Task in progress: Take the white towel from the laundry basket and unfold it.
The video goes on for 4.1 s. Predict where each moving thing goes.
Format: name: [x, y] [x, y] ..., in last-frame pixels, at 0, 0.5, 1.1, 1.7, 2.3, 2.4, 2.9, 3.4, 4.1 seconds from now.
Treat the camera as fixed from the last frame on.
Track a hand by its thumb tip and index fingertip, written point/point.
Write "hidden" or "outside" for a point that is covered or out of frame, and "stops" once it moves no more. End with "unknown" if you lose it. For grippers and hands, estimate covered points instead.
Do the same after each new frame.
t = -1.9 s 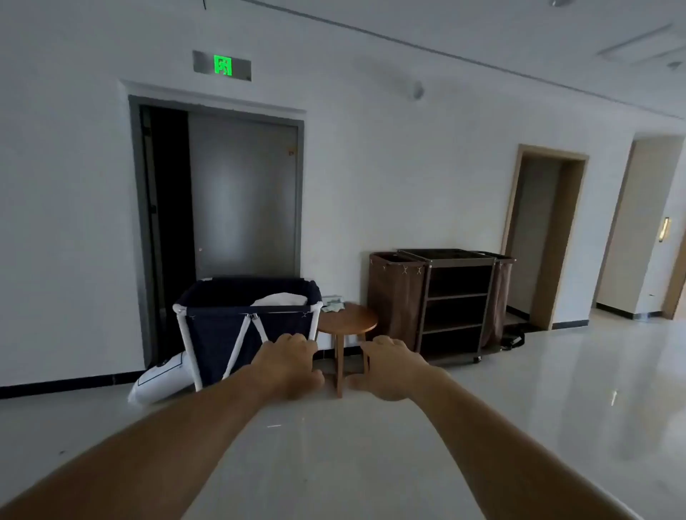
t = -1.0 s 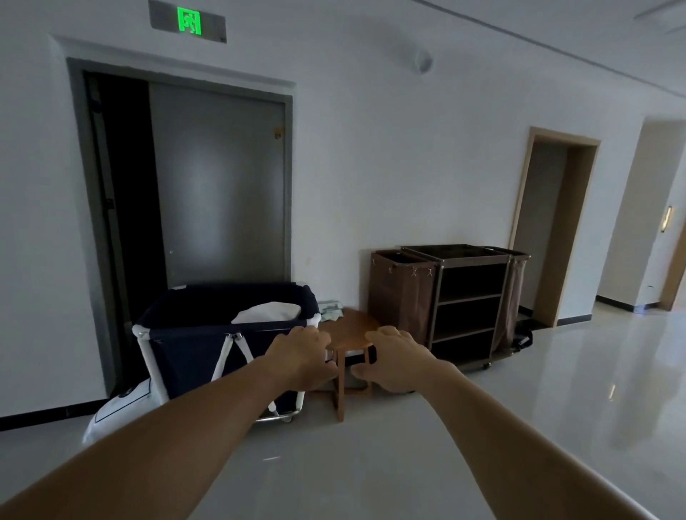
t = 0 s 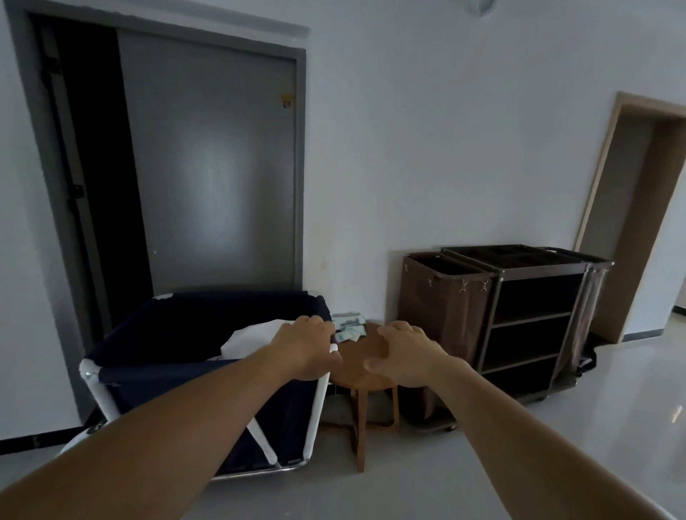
white towel: [255, 339] [255, 339] [255, 339] [255, 339] [255, 339] [255, 339] [263, 337] [271, 306] [343, 251]
left hand: [340, 351]/[329, 344] [341, 301]/[334, 289] [326, 277]/[320, 269] [306, 275]/[301, 270] [275, 299]/[267, 297] [269, 306]/[260, 305] [248, 325]/[240, 324] [267, 317]/[258, 298] [336, 235]/[333, 234]
right hand: [360, 363]/[377, 325] [358, 304]/[363, 288] [337, 278]/[341, 268] [312, 277]/[314, 270] [283, 304]/[281, 298] [276, 308]/[276, 302] [265, 337]/[264, 329] [277, 297]/[276, 300] [337, 249]/[342, 237]

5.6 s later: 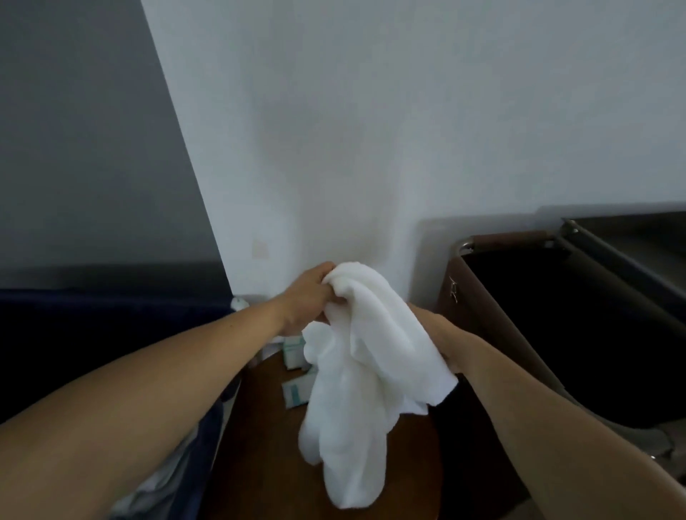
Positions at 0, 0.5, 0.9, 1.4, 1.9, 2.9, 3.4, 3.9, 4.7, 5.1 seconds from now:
white towel: [364, 375] [391, 392] [359, 398] [337, 380] [340, 394] [334, 393] [332, 384] [328, 382] [327, 392] [325, 392]
left hand: [344, 290]/[351, 282] [346, 308]/[349, 322] [335, 308]/[348, 297] [310, 307]/[327, 296] [338, 311]/[335, 304] [330, 268]/[350, 291] [325, 264]/[341, 274] [332, 248]/[331, 264] [330, 265]/[341, 272] [333, 266]/[332, 259]
right hand: [391, 307]/[390, 328] [354, 308]/[362, 276] [364, 313]/[350, 305] [365, 292]/[361, 292] [333, 292]/[342, 288] [344, 257]/[342, 258] [353, 249]/[351, 245] [350, 247]/[349, 248] [347, 249]/[342, 236] [349, 234]/[341, 234]

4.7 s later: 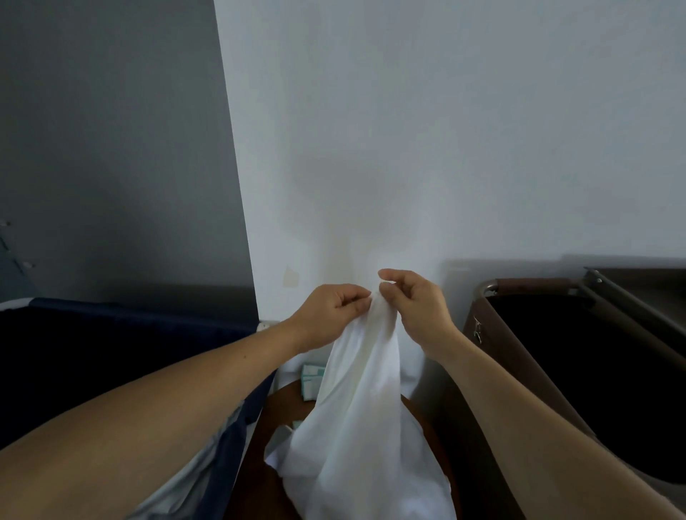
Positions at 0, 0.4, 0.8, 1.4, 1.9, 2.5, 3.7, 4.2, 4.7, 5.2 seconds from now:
white towel: [361, 418] [359, 416] [384, 346] [388, 348] [381, 349] [379, 348] [378, 349] [379, 357] [363, 365] [373, 353]
left hand: [369, 296]/[378, 304] [372, 297]/[371, 292] [374, 255]/[370, 239] [374, 281]/[378, 259] [377, 264]/[369, 244] [346, 316]/[341, 321] [331, 340]/[331, 343] [300, 337]/[307, 338] [366, 244]/[365, 261] [375, 254]/[374, 240]
right hand: [384, 282]/[380, 271] [388, 269]/[380, 269] [423, 146]/[412, 140] [424, 148]/[411, 145] [413, 158]/[402, 155] [423, 163]/[413, 159] [442, 161]/[434, 156] [470, 189]/[462, 190] [390, 261]/[376, 244] [408, 234]/[397, 229]

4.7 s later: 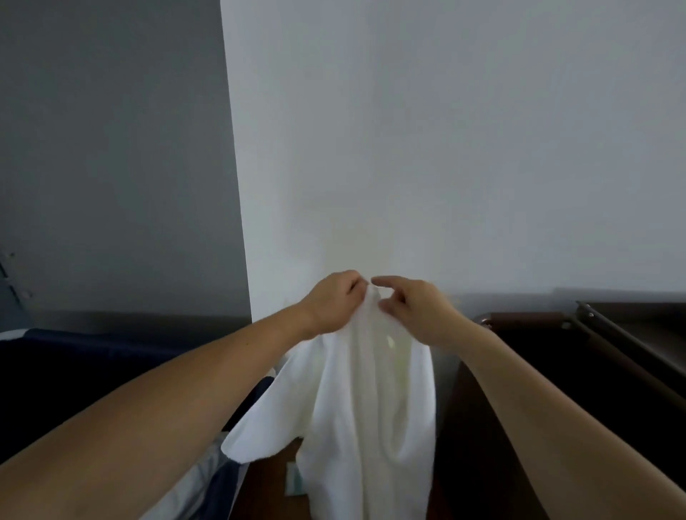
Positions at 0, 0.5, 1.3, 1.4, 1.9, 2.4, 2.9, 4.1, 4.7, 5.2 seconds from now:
white towel: [359, 402] [368, 390] [397, 366] [397, 367] [402, 374] [373, 360] [365, 412] [368, 421] [371, 349] [349, 356]
left hand: [362, 281]/[360, 297] [370, 291]/[369, 277] [313, 369]/[311, 372] [306, 373]/[305, 375] [267, 328]/[270, 334] [248, 244]/[254, 246] [341, 307]/[342, 311] [387, 271]/[392, 287] [350, 192]/[360, 205] [332, 181]/[341, 193]
right hand: [385, 298]/[371, 281] [402, 271]/[392, 267] [461, 225]/[446, 215] [466, 225]/[452, 216] [488, 242]/[476, 231] [496, 239]/[488, 234] [417, 286]/[419, 283] [387, 322]/[388, 274] [418, 299]/[418, 284] [423, 356]/[423, 344]

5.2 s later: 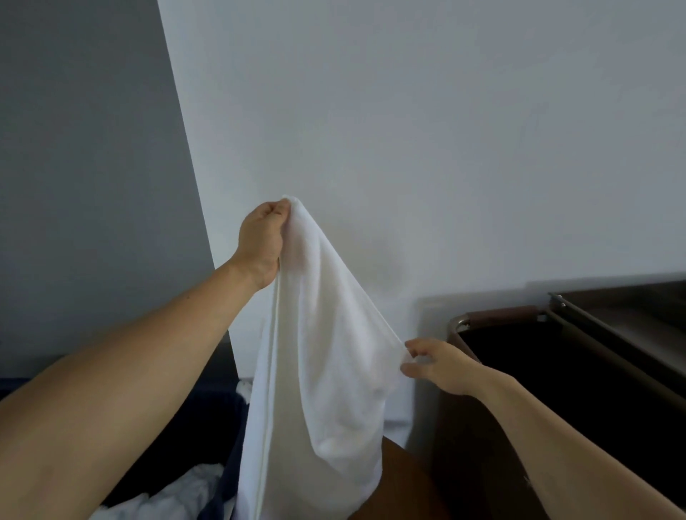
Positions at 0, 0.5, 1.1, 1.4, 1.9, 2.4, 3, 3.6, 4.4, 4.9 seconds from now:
white towel: [322, 375] [315, 364] [309, 351] [316, 359] [327, 359] [334, 350] [349, 302] [352, 424] outside outside
left hand: [287, 200]/[297, 211] [213, 225]/[220, 235] [188, 237]/[201, 251] [194, 231]/[203, 241] [205, 229]/[212, 226] [221, 220]/[223, 218] [231, 194]/[232, 186] [195, 329]/[197, 319] outside outside
right hand: [398, 366]/[399, 353] [417, 277]/[432, 275] [410, 220]/[415, 228] [428, 218]/[426, 218] [434, 220]/[426, 211] [439, 220]/[432, 212] [441, 185]/[433, 177] [459, 298]/[450, 288] outside [440, 504]/[440, 500]

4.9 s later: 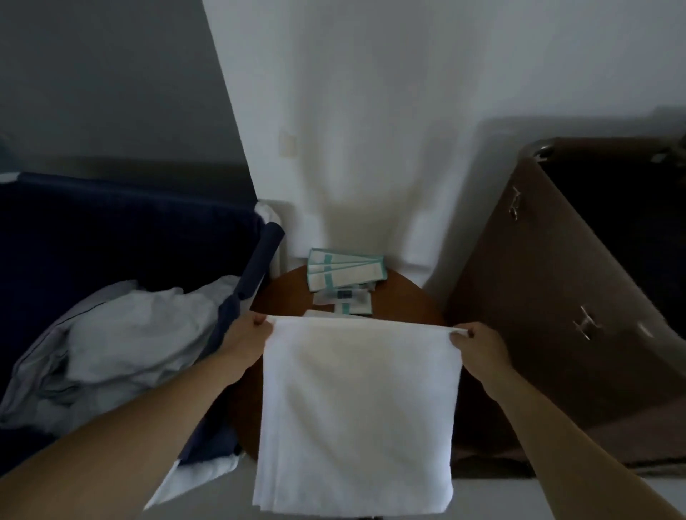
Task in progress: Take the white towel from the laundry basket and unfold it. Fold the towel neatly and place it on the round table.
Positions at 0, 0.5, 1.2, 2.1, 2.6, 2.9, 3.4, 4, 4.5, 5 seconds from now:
white towel: [359, 413] [360, 382] [359, 379] [356, 379] [357, 372] [359, 368] [351, 370] stops
left hand: [266, 320]/[269, 319] [298, 319]/[296, 319] [311, 334]/[308, 325] [308, 343]/[278, 343] [298, 336]/[292, 335] [308, 333]/[288, 315] [328, 380]/[318, 339] [339, 408]/[331, 371] [320, 335]/[306, 303] [92, 283]/[73, 258]
right hand: [455, 332]/[454, 329] [420, 336]/[427, 338] [408, 344]/[414, 333] [393, 337]/[422, 324] [401, 340]/[411, 331] [400, 331]/[424, 324] [387, 368]/[399, 345] [377, 410]/[390, 382] [339, 353]/[355, 326] [145, 305]/[162, 259]

